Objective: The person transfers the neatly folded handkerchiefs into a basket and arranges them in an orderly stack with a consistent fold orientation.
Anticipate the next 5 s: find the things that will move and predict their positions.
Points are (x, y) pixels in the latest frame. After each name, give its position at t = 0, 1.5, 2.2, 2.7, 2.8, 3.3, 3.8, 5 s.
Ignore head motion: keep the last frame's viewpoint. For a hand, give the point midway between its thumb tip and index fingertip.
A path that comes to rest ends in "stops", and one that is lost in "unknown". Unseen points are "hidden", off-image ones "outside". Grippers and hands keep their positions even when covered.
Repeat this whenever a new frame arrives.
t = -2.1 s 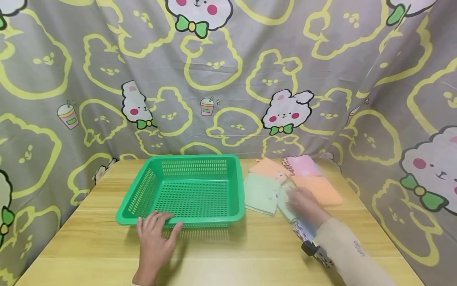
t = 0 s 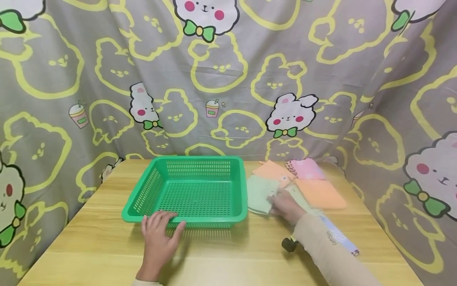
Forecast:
folded light green handkerchief: (262, 194) (264, 182) (264, 174) (264, 168) (264, 167) (262, 162) (260, 158) (249, 156)
right hand: (269, 197) (270, 179) (272, 171) (272, 163) (272, 162) (270, 155) (267, 152) (256, 148)

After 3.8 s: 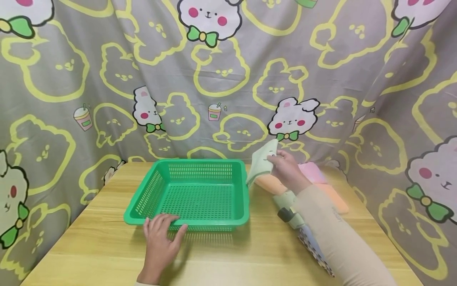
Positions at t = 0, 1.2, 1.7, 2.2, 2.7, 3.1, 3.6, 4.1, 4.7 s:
folded light green handkerchief: (262, 161) (251, 159) (246, 162) (240, 166) (234, 171) (229, 174) (225, 176) (217, 177) (212, 182)
right hand: (269, 155) (258, 151) (253, 154) (246, 159) (241, 162) (234, 165) (229, 168) (221, 169) (217, 176)

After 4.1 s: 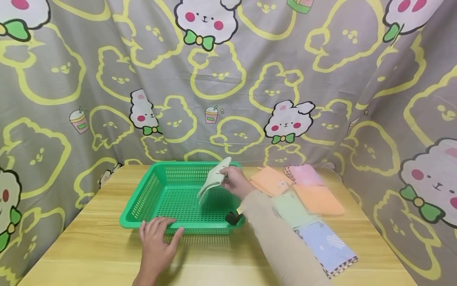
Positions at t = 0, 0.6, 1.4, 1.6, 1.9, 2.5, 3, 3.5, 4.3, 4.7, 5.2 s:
folded light green handkerchief: (214, 180) (209, 184) (202, 186) (202, 187) (203, 193) (204, 199) (205, 200) stops
right hand: (218, 171) (214, 178) (204, 182) (204, 185) (204, 187) (211, 187) (213, 186) (215, 184) (215, 183) (215, 181) (215, 178)

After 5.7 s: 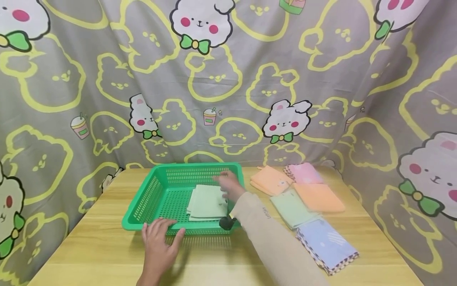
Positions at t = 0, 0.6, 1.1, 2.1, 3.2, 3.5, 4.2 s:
right hand: (216, 176) (218, 168) (225, 159) (268, 153) (302, 173) unknown

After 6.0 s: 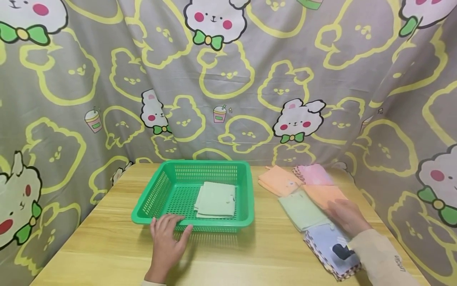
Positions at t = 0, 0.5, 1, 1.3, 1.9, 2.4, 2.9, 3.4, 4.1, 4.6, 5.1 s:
folded orange handkerchief: (327, 198) (329, 198) (330, 196) (330, 193) (330, 188) (327, 186) (326, 182) (320, 179) (316, 176) (312, 174) (308, 172)
right hand: (336, 204) (337, 200) (340, 194) (340, 189) (341, 183) (338, 181) (335, 177) (330, 174) (328, 169) (324, 166) (319, 165)

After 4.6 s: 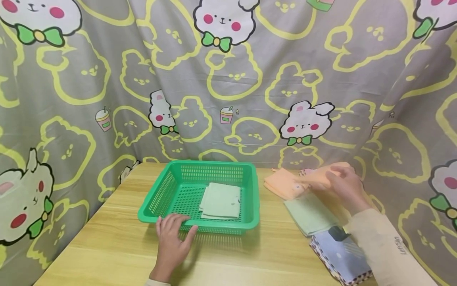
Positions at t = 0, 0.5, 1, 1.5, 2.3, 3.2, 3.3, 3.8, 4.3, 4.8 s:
folded orange handkerchief: (323, 176) (319, 174) (313, 172) (308, 171) (299, 170) (291, 169) (291, 169) (285, 168) (281, 167) (277, 167)
right hand: (332, 170) (327, 168) (321, 167) (318, 165) (310, 163) (299, 163) (298, 163) (294, 162) (289, 162) (286, 161)

